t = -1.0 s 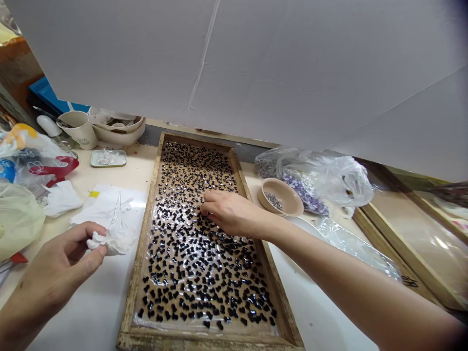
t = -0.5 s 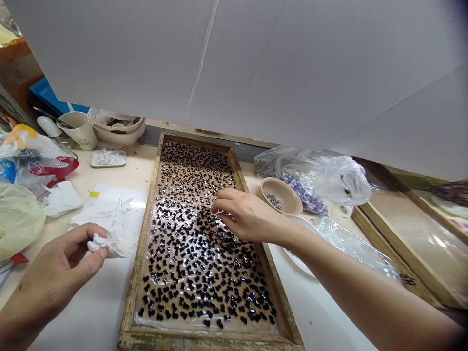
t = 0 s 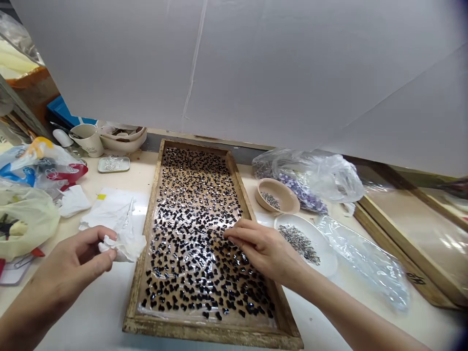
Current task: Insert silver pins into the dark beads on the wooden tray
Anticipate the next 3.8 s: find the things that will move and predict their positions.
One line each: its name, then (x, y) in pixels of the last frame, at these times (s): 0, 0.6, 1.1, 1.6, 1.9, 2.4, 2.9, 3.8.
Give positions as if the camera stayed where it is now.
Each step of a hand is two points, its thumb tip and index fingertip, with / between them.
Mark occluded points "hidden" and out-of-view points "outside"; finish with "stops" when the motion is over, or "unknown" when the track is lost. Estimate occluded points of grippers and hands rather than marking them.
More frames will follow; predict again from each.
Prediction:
clear plastic glue cone wrapped in white tissue: (127, 244) (177, 236) (186, 224) (184, 218) (189, 215) (183, 223) (178, 222) (173, 207)
left hand: (117, 250)/(113, 245) (176, 245)/(173, 241) (190, 236)/(183, 232) (190, 228)/(180, 220) (185, 226)/(176, 221) (176, 221)/(174, 219) (183, 227)/(176, 216) (180, 216)/(173, 214)
right hand: (231, 236)/(222, 240) (179, 263)/(175, 245) (188, 237)/(189, 234) (187, 231)/(190, 228) (193, 225)/(190, 226) (182, 238)/(185, 236) (182, 235)/(177, 235) (192, 225)/(177, 212)

